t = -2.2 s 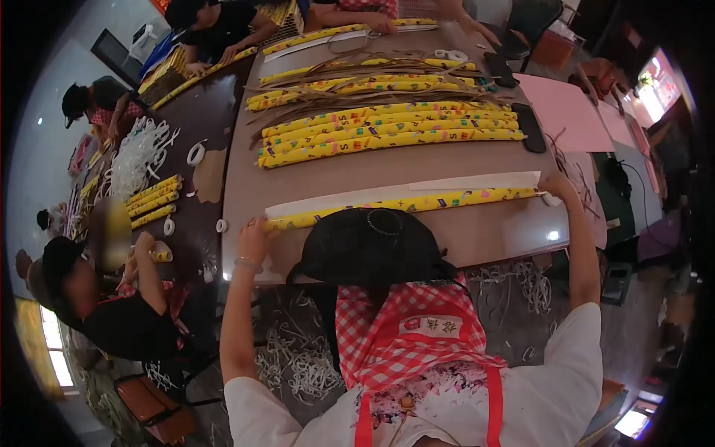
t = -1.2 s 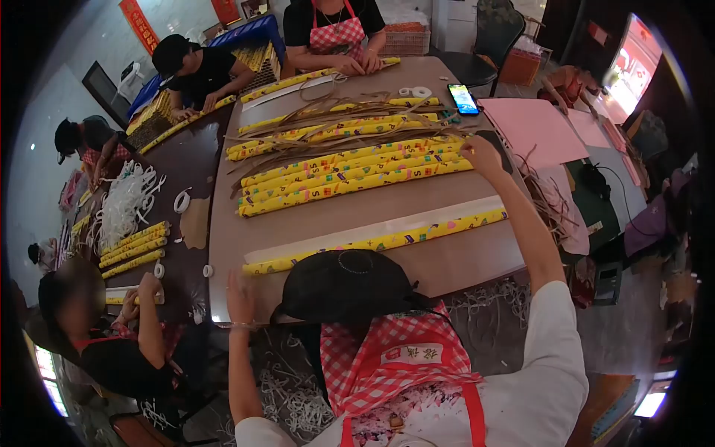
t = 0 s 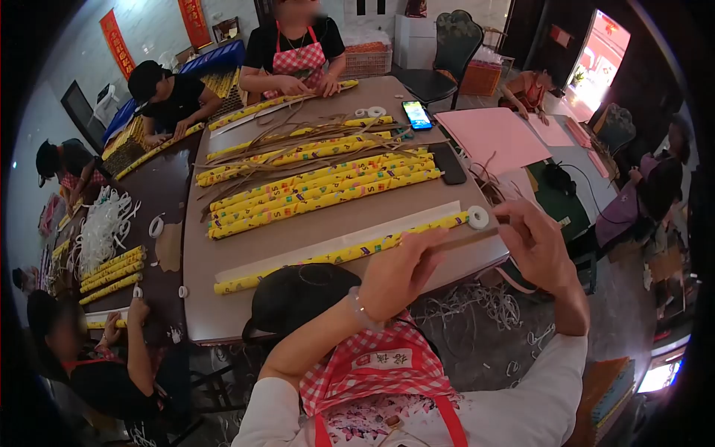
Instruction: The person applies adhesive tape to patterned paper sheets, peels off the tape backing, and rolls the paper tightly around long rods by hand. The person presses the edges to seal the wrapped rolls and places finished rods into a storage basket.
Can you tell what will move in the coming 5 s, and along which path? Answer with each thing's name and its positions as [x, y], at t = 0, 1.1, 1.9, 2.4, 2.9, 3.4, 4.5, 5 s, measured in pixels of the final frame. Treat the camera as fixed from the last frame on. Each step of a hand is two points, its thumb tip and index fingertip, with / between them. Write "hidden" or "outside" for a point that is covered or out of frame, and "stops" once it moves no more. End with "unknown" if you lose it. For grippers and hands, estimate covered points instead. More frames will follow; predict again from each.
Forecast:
long brown paper strip: [475, 237] [340, 286] [320, 283] [328, 296] [290, 343] [271, 339] [321, 333] [323, 329]
left hand: [438, 257]/[441, 227] [226, 318]/[228, 324] [240, 318]/[248, 322] [247, 335]/[256, 337] [260, 353]/[261, 343] [204, 359]/[203, 352] [253, 352]/[255, 347] [251, 347]/[252, 342]
right hand: [504, 227]/[502, 216] [438, 244]/[442, 255] [299, 440]/[281, 431] [302, 404]/[282, 404] [297, 344]/[296, 342] [303, 330]/[303, 329] [339, 330]/[342, 329] [345, 322]/[347, 320]

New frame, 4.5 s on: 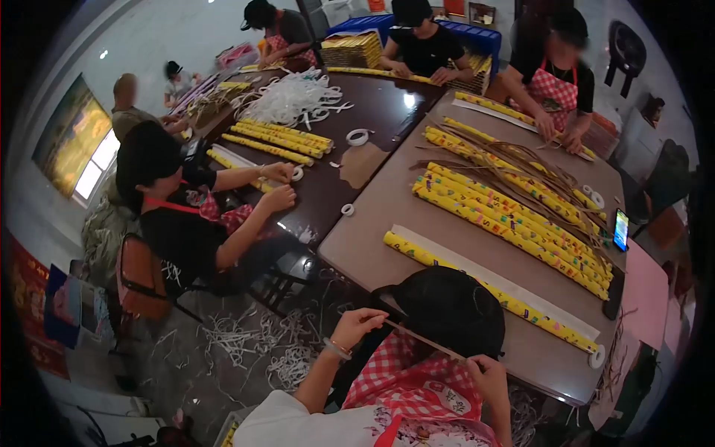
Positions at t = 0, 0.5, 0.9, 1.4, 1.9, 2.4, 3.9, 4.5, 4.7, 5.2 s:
long brown paper strip: [452, 353] [457, 352] [464, 344] [466, 262] [460, 255] stops
left hand: [381, 318]/[385, 314] [385, 315]/[388, 309] [381, 310]/[380, 305] [390, 224]/[387, 223] [394, 224]/[392, 223] [391, 226]/[389, 224] [392, 226]/[384, 218] stops
right hand: [468, 363]/[468, 363] [476, 360]/[477, 359] [482, 351]/[483, 350] [472, 262]/[474, 267] [466, 259]/[468, 261] stops

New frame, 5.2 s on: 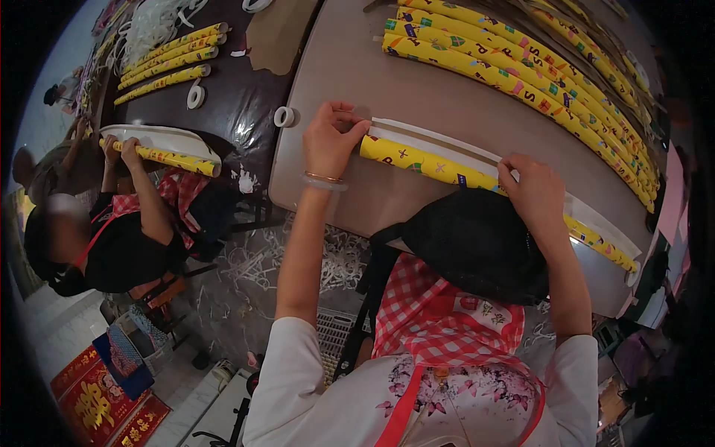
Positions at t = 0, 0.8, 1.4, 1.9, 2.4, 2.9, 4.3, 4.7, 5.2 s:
right hand: [505, 166]/[507, 168] [505, 166]/[508, 168] [505, 169]/[510, 173] [505, 168]/[510, 172] [504, 165]/[509, 168] [505, 166]/[508, 169] [496, 168]/[513, 152] [500, 169]/[509, 156] [485, 146]/[484, 139]

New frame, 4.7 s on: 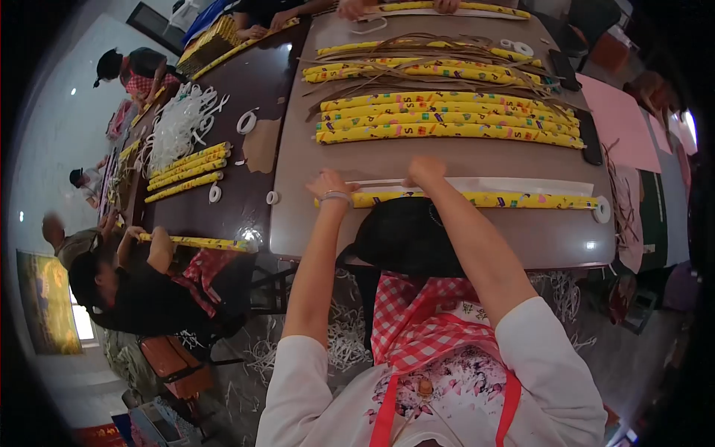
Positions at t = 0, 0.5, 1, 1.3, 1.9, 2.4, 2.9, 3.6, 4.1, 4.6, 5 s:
long brown paper strip: [404, 184] [420, 191] [424, 188] [440, 196] [439, 192] [436, 188] [440, 188] [448, 196] [443, 190] [443, 185] [452, 182]
left hand: [360, 187]/[324, 174] [344, 188]/[316, 178] [343, 172]/[322, 158] [383, 184]/[372, 177] [391, 185]/[378, 178] stops
right hand: [409, 186]/[415, 176] [398, 178]/[398, 175] [404, 176]/[401, 176] [404, 175]/[405, 173] [409, 179]/[413, 178] [467, 173]/[476, 169] [520, 190]/[526, 190] [616, 199]/[619, 200] [554, 194]/[555, 191] [441, 186]/[451, 186] [500, 180]/[507, 184]

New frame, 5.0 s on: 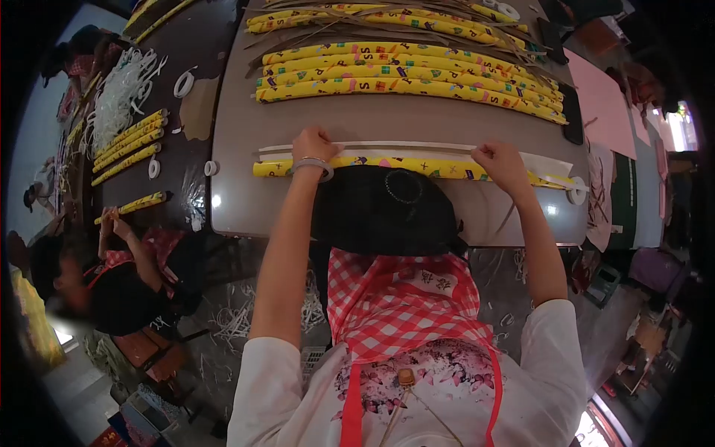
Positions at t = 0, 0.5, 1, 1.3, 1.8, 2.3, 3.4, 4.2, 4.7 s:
right hand: [472, 151]/[479, 155] [488, 154]/[493, 157] [487, 151]/[491, 154] [488, 152]/[492, 157] [489, 152]/[493, 155] [488, 151]/[493, 156] [489, 151]/[493, 153] [383, 146]/[389, 138] [430, 150]/[440, 137]

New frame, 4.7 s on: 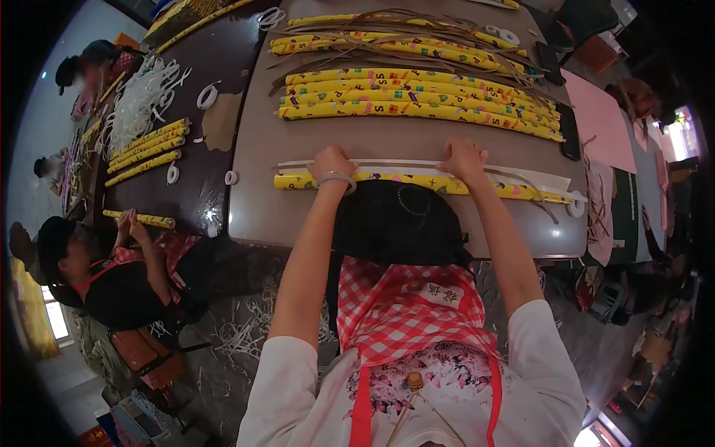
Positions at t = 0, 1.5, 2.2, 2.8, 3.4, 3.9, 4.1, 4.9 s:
yellow patterned paper roll with loose flap: [425, 181] [445, 182] [482, 186] [448, 186] [440, 185] [448, 186] [447, 188] [463, 191]
long brown paper strip: [427, 165] [450, 166] [483, 169] [455, 157] [450, 155] [453, 156] [450, 158] [465, 158]
left hand: [355, 164]/[344, 159] [373, 160]/[371, 154] [390, 163]/[390, 154] [371, 173]/[373, 167] [363, 173]/[359, 170] [441, 184]/[438, 179] [442, 189]/[438, 182] [464, 174]/[462, 165]
right hand: [437, 168]/[446, 156] [393, 160]/[395, 154] [421, 166]/[418, 158] [484, 203]/[487, 185] [463, 199]/[467, 181] [475, 201]/[474, 183] [476, 203]/[474, 186] [526, 176]/[527, 176]

